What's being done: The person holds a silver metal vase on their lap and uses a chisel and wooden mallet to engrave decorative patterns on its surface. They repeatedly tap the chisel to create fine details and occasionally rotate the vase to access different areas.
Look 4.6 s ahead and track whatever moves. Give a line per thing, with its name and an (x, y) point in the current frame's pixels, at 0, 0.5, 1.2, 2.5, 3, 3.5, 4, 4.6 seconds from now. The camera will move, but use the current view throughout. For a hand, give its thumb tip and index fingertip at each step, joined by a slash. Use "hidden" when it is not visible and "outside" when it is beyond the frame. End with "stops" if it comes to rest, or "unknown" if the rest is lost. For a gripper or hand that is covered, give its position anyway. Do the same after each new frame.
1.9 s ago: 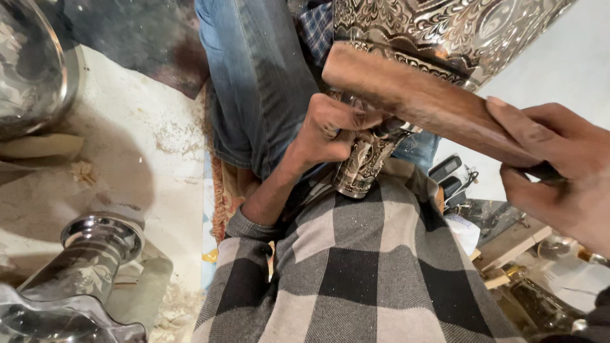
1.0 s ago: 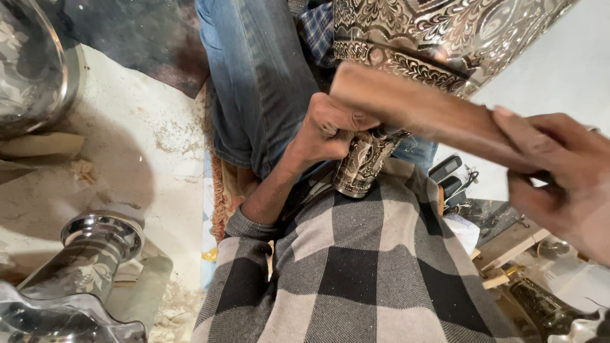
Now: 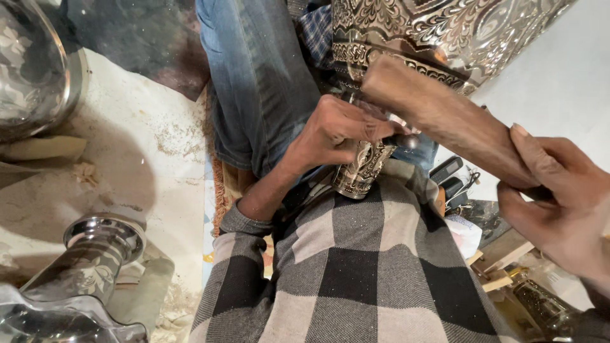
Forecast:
engraved silver metal vase: (424, 36) (422, 46) (419, 43) (409, 21) (400, 19) (408, 33) (407, 33) (408, 21)
wooden mallet stick: (456, 126) (561, 127) (517, 118) (354, 78) (347, 82) (357, 111) (329, 110) (308, 101)
small dark metal chisel: (398, 140) (407, 138) (350, 112) (341, 133) (342, 139) (348, 148) (345, 146) (330, 142)
left hand: (357, 139)/(392, 129) (362, 140)/(394, 131) (360, 101)/(377, 85) (355, 139)/(358, 135) (360, 137)/(357, 133) (357, 141)/(364, 134) (356, 145)/(363, 142) (342, 143)/(352, 141)
right hand: (514, 192)/(524, 139) (497, 179)/(517, 145) (472, 166)/(492, 158) (425, 81)/(419, 35) (438, 101)/(432, 53) (422, 131)/(431, 79) (412, 135)/(432, 84) (391, 123)/(413, 72)

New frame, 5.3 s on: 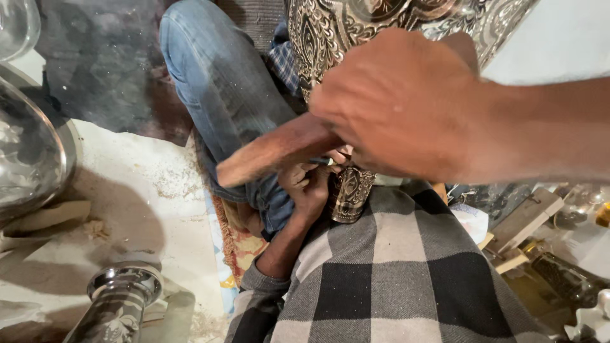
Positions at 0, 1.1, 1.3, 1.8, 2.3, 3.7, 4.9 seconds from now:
engraved silver metal vase: (381, 21) (382, 57) (377, 66) (376, 59) (378, 59) (383, 60) (380, 64)
wooden mallet stick: (305, 136) (458, 129) (448, 122) (500, 125) (457, 131) (441, 202) (454, 238)
small dark metal chisel: (319, 161) (384, 133) (384, 127) (394, 123) (385, 125) (384, 157) (370, 161)
left hand: (326, 157)/(329, 153) (350, 129)/(386, 120) (352, 120)/(388, 119) (349, 110)/(400, 112) (349, 117)/(396, 118) (355, 138)/(381, 145) (352, 122)/(374, 150)
right hand: (356, 124)/(370, 108) (419, 155)/(429, 158) (426, 158)/(436, 157) (473, 150)/(492, 149) (461, 160)/(474, 165) (448, 176)/(453, 188) (448, 183)/(460, 192)

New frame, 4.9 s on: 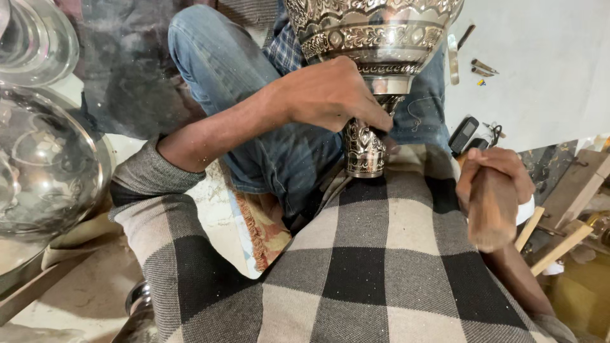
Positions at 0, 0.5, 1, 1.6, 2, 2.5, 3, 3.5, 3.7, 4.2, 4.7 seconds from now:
engraved silver metal vase: (374, 40) (374, 39) (375, 39) (364, 39) (347, 48) (343, 46) (347, 45) (345, 43) (346, 39) stops
wooden mallet stick: (492, 205) (475, 200) (441, 172) (515, 110) (439, 78) (414, 90) (456, 98) (448, 117) (467, 118) (419, 127) (448, 169)
small dark metal chisel: (383, 136) (385, 138) (378, 142) (404, 75) (382, 102) (379, 102) (381, 107) (385, 114) (386, 117) (381, 122) (384, 131)
left hand: (358, 102)/(385, 124) (361, 105)/(371, 116) (359, 118)/(383, 131) (364, 91)/(403, 67) (340, 104)/(381, 87) (344, 100)/(377, 94) (347, 103)/(380, 94) (353, 109)/(376, 102) (357, 110)/(378, 105) (355, 114)/(375, 110) (359, 118)/(385, 121)
right hand: (471, 150)/(486, 155) (459, 153)/(476, 153) (457, 142)/(471, 148) (415, 133)/(432, 122) (400, 124)/(414, 118) (422, 123)/(435, 133) (418, 132)/(424, 125) (406, 131)/(418, 130) (406, 128)/(420, 124) (409, 116)/(414, 124) (415, 119)/(429, 114)

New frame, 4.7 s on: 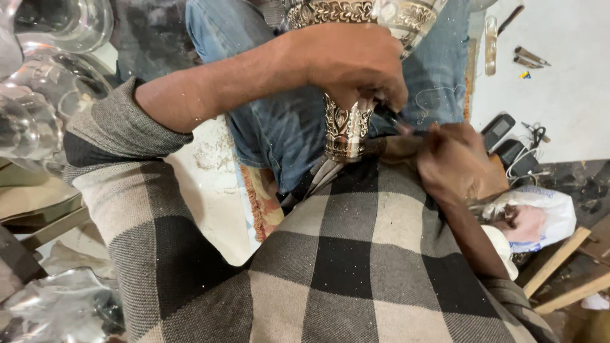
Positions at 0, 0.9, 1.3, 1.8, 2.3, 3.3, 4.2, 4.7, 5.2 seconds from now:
engraved silver metal vase: (360, 15) (363, 16) (362, 13) (360, 17) (360, 18) (349, 18) (322, 28) (317, 24) (316, 20)
wooden mallet stick: (459, 167) (447, 197) (442, 197) (404, 166) (429, 181) (483, 62) (415, 75) (444, 80) (467, 73)
small dark metal chisel: (391, 118) (377, 131) (372, 131) (373, 135) (369, 138) (403, 54) (386, 80) (386, 76) (382, 81)
left hand: (366, 103)/(393, 108) (360, 107)/(376, 123) (349, 104)/(359, 108) (359, 108)/(377, 128) (356, 106)/(375, 130) (383, 71)/(407, 57) (346, 75)/(393, 67) (350, 84)/(387, 67) (348, 80)/(379, 68)
right hand: (429, 108)/(447, 105) (432, 96)/(445, 104) (435, 97)/(451, 103) (434, 97)/(435, 119) (425, 105)/(430, 120) (405, 84)/(423, 89) (410, 126)/(427, 118) (413, 122)/(428, 117) (401, 117)/(418, 108)

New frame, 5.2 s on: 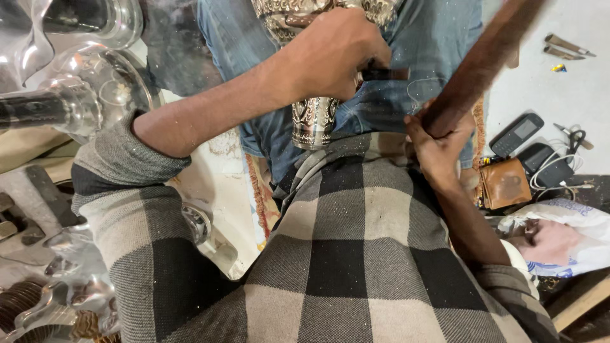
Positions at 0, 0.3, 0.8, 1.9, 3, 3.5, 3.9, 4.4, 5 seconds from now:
engraved silver metal vase: (315, 13) (316, 14) (314, 13) (309, 24) outside outside (350, 5) (350, 21) (344, 22)
wooden mallet stick: (481, 65) (442, 65) (432, 67) (437, 79) (367, 51) (371, 48) (340, 69) (375, 65) (359, 71)
small dark metal chisel: (384, 74) (382, 78) (380, 82) (366, 42) (308, 113) (306, 115) (309, 125) (309, 132) (296, 119)
left hand: (349, 73)/(381, 60) (353, 76)/(384, 64) (344, 82)/(379, 70) (355, 47)/(389, 21) (316, 90)/(316, 99) (320, 90)/(324, 86) (323, 103)/(318, 93) (328, 109)/(329, 113) (332, 114)/(326, 103)
right hand: (408, 112)/(426, 103) (397, 109)/(412, 98) (390, 99)/(405, 96) (377, 94)/(394, 92) (491, 48)/(486, 9) (476, 52)/(474, 5) (423, 83)/(424, 10) (394, 73)/(407, 35) (373, 69)/(393, 45)

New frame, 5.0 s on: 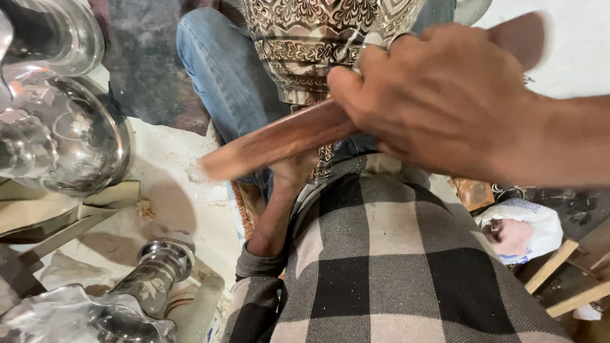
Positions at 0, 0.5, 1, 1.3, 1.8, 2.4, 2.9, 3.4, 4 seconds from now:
engraved silver metal vase: (322, 46) (328, 42) (323, 63) (319, 68) (319, 71) (319, 62) (319, 60) (317, 61) (316, 55)
wooden mallet stick: (357, 105) (282, 95) (453, 81) (398, 85) (407, 83) (441, 83) (465, 88) (455, 89) (484, 92)
small dark metal chisel: (280, 141) (267, 131) (357, 94) (352, 93) (358, 85) (356, 76) (357, 76) (361, 77) (362, 86)
left hand: (313, 133)/(308, 123) (281, 115)/(265, 110) (316, 95)/(358, 73) (313, 91)/(354, 75) (315, 84)/(362, 74) (323, 71)/(358, 68) (315, 75)/(357, 64) (313, 80)/(357, 70) (313, 82)/(360, 73)
right hand: (371, 103)/(391, 83) (385, 131)/(386, 104) (398, 137)/(405, 136) (404, 128)/(423, 129) (419, 119)/(433, 115) (445, 109)/(455, 113) (439, 125)/(458, 121) (444, 126)/(463, 127) (427, 126)/(447, 129)

